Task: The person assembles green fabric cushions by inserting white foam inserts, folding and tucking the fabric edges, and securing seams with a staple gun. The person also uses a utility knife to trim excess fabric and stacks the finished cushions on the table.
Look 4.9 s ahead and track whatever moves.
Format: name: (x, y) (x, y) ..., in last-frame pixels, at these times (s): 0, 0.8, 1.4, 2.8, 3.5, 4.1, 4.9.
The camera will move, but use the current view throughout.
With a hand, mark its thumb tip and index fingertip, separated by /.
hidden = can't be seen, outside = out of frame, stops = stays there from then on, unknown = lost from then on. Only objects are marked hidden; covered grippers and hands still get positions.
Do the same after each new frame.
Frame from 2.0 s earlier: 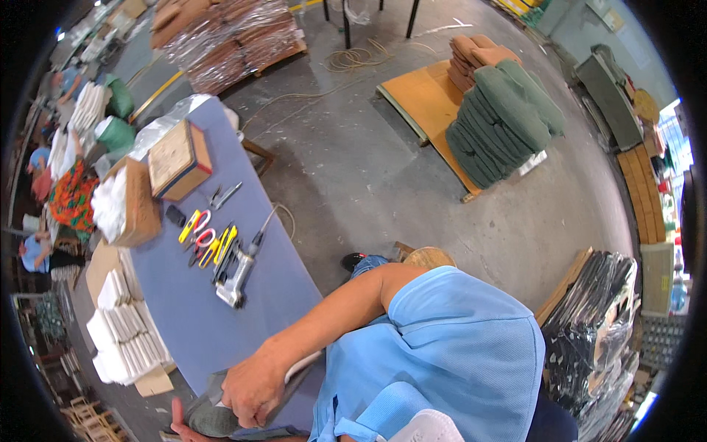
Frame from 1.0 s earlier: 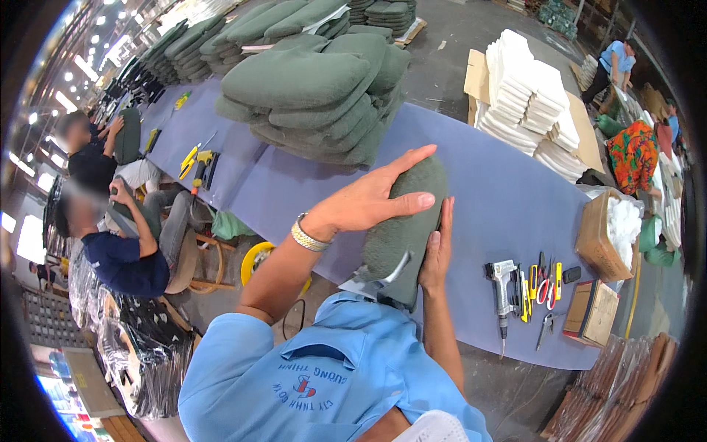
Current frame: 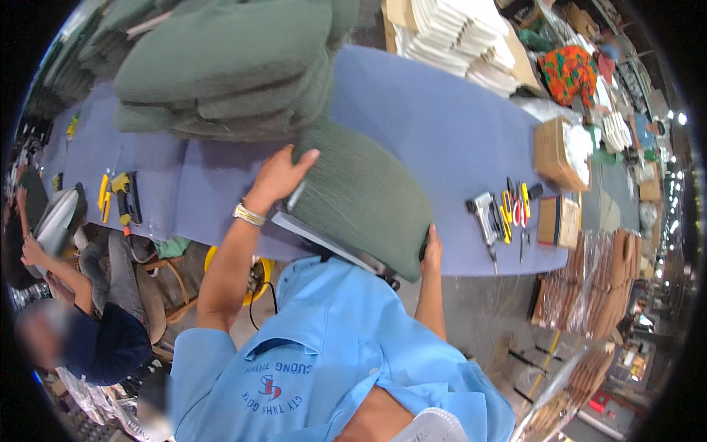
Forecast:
green fabric cushion with foam insert: (359, 199) (429, 183) (460, 179) (466, 187) (436, 165) (469, 178) (460, 200)
left hand: (317, 157)/(293, 149) (471, 135)/(474, 123) (479, 116)/(491, 108) (480, 189)/(458, 148) (423, 187)/(419, 161) (420, 202)/(414, 205) (453, 193)/(443, 205)
right hand: (432, 226)/(428, 228) (434, 225)/(425, 219) (453, 187)/(491, 158) (513, 119)/(479, 127) (499, 82)/(471, 90) (542, 119)/(511, 114) (467, 136)/(467, 119)

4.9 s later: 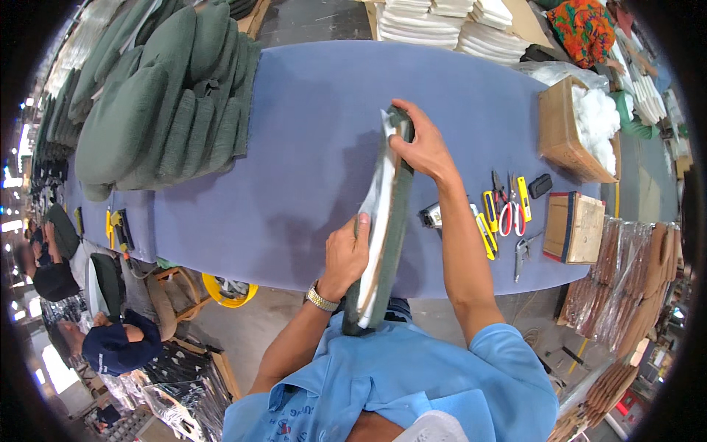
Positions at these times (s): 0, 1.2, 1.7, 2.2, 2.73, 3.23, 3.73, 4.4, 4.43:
green fabric cushion with foam insert: (382, 221) (392, 224) (392, 198) (375, 192) (386, 191) (389, 178) (405, 181) (413, 189) (413, 189)
left hand: (363, 216)/(366, 227) (392, 137)/(395, 123) (395, 100)/(400, 130) (376, 102)/(386, 112) (372, 137)/(380, 132) (381, 148)/(390, 153) (406, 120)/(417, 108) (431, 136)/(432, 108) (432, 137)/(432, 107)
right hand: (391, 131)/(393, 106) (415, 118)/(408, 123) (411, 115)/(408, 122) (401, 115)/(397, 125) (409, 117)/(404, 127) (412, 127)/(405, 139) (440, 134)/(434, 146) (460, 235)/(467, 224) (458, 247)/(464, 235)

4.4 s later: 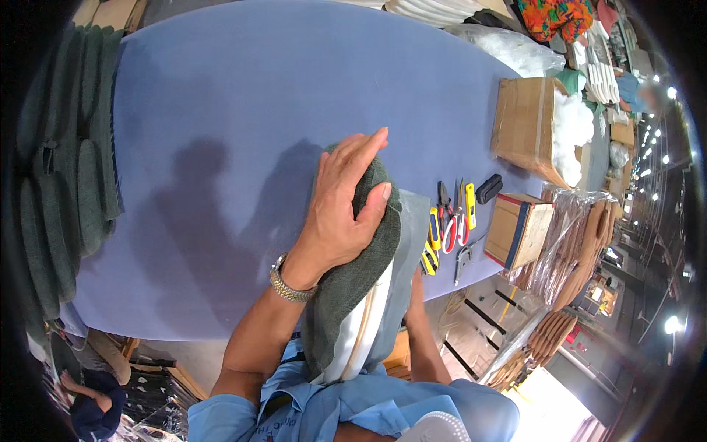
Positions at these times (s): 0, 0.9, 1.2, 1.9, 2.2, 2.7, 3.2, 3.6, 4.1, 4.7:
green fabric cushion with foam insert: (356, 282) (355, 275) (352, 273) (348, 268) (355, 271) (353, 270) (344, 257) outside outside outside
silver pneumatic staple gun: hidden (450, 231) (448, 226) (439, 218) (446, 220) (443, 212) (440, 225) (371, 241) (366, 271) (366, 271)
left hand: (381, 186)/(385, 134) (382, 205)/(384, 132) (381, 209)/(385, 130) (400, 127)/(380, 161) (417, 136)/(386, 159) (417, 135)/(383, 159) (360, 66)/(356, 122) unknown
right hand: (396, 267)/(403, 250) (450, 263)/(435, 185) (452, 253)/(423, 177) (441, 263)/(410, 171) (436, 256)/(417, 169) (432, 242)/(413, 162) (438, 255)/(435, 187) (363, 254)/(382, 224) outside/(375, 392) unknown

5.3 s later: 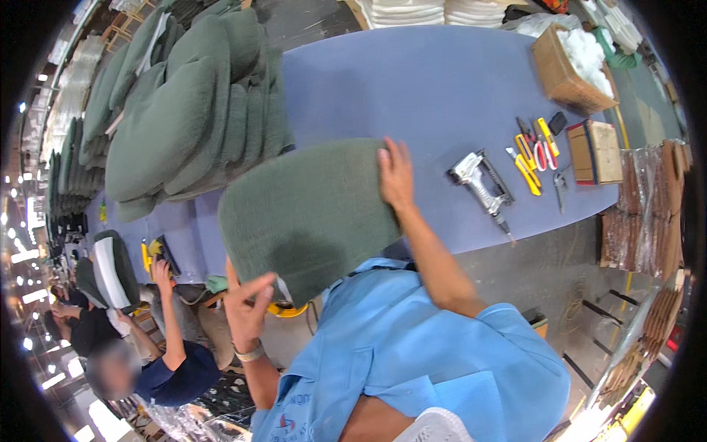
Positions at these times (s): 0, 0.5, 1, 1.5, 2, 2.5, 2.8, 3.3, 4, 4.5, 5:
green fabric cushion with foam insert: (312, 215) (385, 188) (384, 187) (324, 183) (367, 191) (435, 151) (428, 153) (449, 130) (455, 116) (435, 109) (420, 124)
left hand: (270, 291)/(268, 277) (317, 277)/(320, 272) (393, 250)/(341, 168) (314, 192)/(261, 138) (333, 165)/(316, 95) (430, 16)/(446, 43) (429, 75)/(428, 58) (449, 62)/(446, 62) (440, 70)/(449, 73) (417, 79)/(428, 81) (389, 36)/(405, 40)
right hand: (381, 154)/(388, 140) (467, 123)/(440, 74) (387, 69)/(379, 64) (359, 229)/(355, 168) (384, 168)/(399, 174) (470, 50)/(450, 74) (452, 65)/(437, 79) (455, 63)/(453, 83) (448, 84)/(458, 97) (426, 60)/(416, 68) (406, 73)/(412, 66)

